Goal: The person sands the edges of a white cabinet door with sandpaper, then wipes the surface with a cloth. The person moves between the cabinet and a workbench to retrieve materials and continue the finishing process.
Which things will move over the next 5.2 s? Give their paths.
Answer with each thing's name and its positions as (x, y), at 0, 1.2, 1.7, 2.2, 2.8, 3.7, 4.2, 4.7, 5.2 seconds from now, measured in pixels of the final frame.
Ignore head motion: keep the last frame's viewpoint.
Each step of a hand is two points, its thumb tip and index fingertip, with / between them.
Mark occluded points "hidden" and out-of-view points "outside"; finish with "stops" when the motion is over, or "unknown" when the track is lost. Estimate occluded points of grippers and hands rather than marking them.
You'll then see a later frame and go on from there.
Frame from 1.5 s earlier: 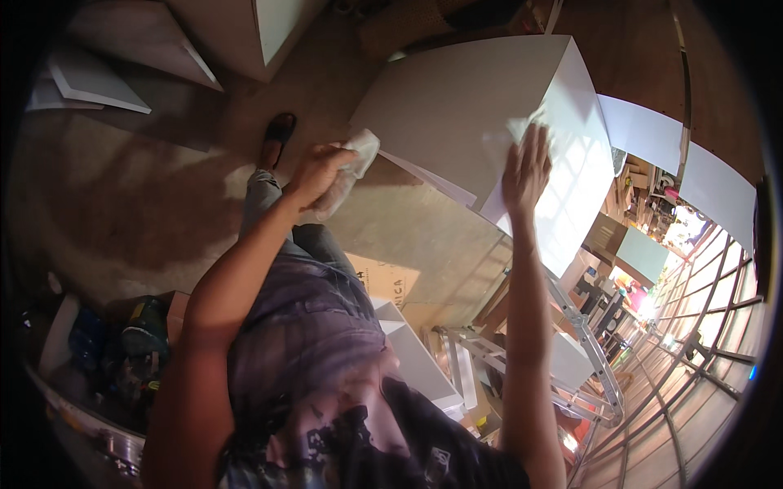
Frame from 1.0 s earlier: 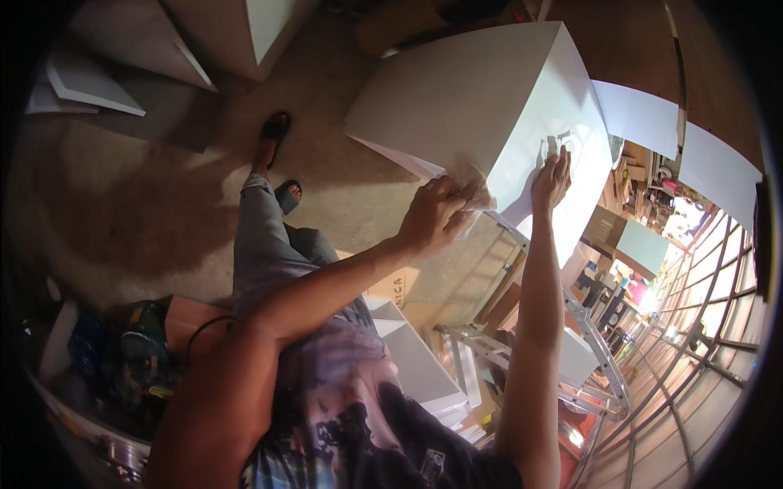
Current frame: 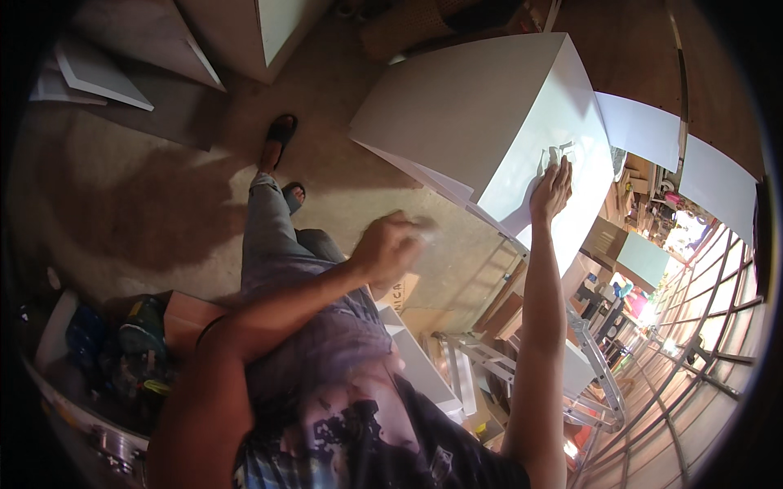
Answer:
stained beige rag: (418, 232) (562, 28) (399, 267) (229, 114) (591, 200) (552, 253) (554, 254) (558, 243) (546, 240)
white cloth: (557, 161) (551, 168) (554, 163) (532, 219) (558, 254) (475, 306) (498, 284) (531, 284) (560, 247)
left hand: (424, 237)/(431, 221) (561, 38)/(569, 37) (411, 246)/(407, 237) (243, 80)/(249, 85) (609, 191)/(602, 186) (538, 264)/(550, 265) (541, 264)/(552, 264) (548, 251)/(556, 247) (557, 232)/(556, 222)
right hand: (555, 165)/(564, 156) (548, 171)/(560, 161) (538, 160)/(556, 151) (530, 196)/(546, 194) (558, 246)/(563, 241) (490, 304)/(481, 299) (512, 284)/(503, 278) (536, 289)/(532, 280) (560, 245)/(570, 230)

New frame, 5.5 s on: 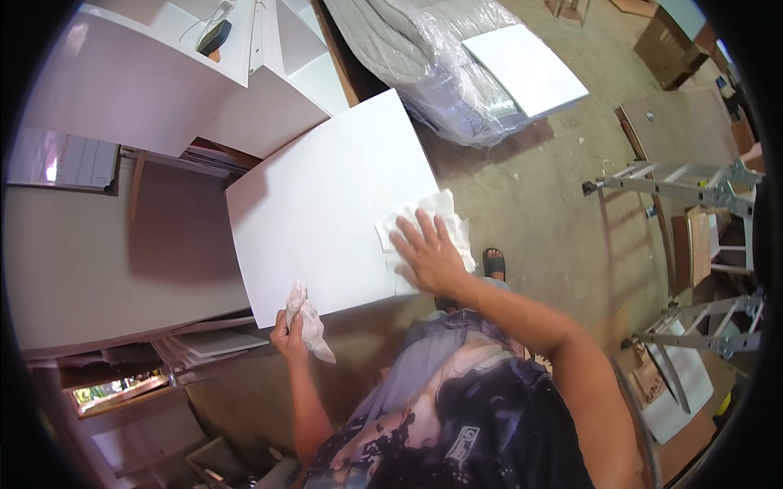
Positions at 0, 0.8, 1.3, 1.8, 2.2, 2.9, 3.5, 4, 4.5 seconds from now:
stained beige rag: (307, 322) (351, 294) (362, 278) (309, 352) (296, 365) (323, 348) (564, 127) (558, 67) hidden
white cloth: (428, 232) (432, 210) (464, 278) (454, 242) (462, 219) (393, 336) (638, 135) (600, 92) hidden
left hand: (298, 316)/(298, 309) (339, 290)/(335, 283) (348, 271)/(349, 269) (293, 349)/(291, 336) (281, 365)/(281, 355) (295, 373)/(295, 334) (559, 104)/(564, 102) (590, 82)/(578, 80) (548, 57)/(545, 58)
right hand: (399, 259)/(397, 225) (423, 222)/(433, 192) (476, 286)/(467, 265) (463, 243)/(460, 240) (457, 250)/(455, 223) (384, 305)/(369, 320) (655, 132)/(633, 120) (612, 81)/(604, 83) (660, 146)/(660, 150)

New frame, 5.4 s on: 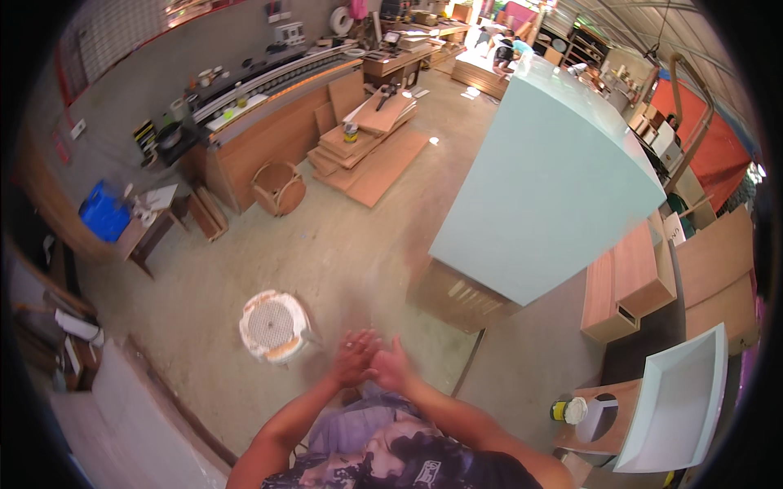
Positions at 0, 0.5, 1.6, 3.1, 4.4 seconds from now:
small clear cup of white paste: hidden hidden (221, 108) (265, 145) (403, 421)
wooden stirring stick: hidden hidden (215, 108) (260, 118) (419, 436)
left hand: (378, 370)/(376, 341) (327, 268)/(321, 272) (296, 155)/(291, 160) (273, 130)/(253, 142) (405, 420)/(409, 428)
right hand: (394, 335)/(359, 342) (382, 208)/(378, 214) (403, 176)/(403, 184) (276, 127)/(258, 129) (401, 405)/(412, 431)

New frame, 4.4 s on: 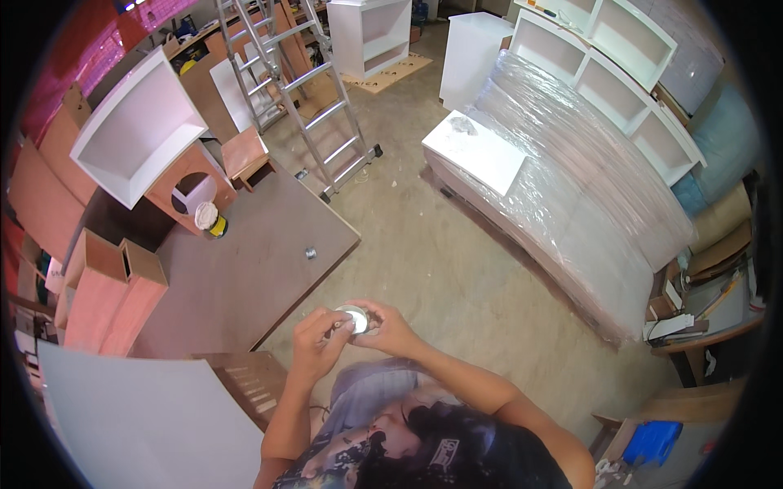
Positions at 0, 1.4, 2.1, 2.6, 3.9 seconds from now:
small clear cup of white paste: (354, 322) (422, 42) (441, 28) (465, 35) (468, 43)
wooden stirring stick: (340, 325) (422, 12) (444, 8) (470, 23) (476, 29)
left hand: (352, 327)/(350, 318) (421, 31)/(423, 31) (440, 22)/(441, 22) (466, 22)/(468, 23) (466, 34)/(475, 40)
right hand: (352, 339)/(348, 306) (417, 45)/(423, 42) (434, 28)/(444, 29) (459, 36)/(470, 38) (463, 40)/(473, 45)

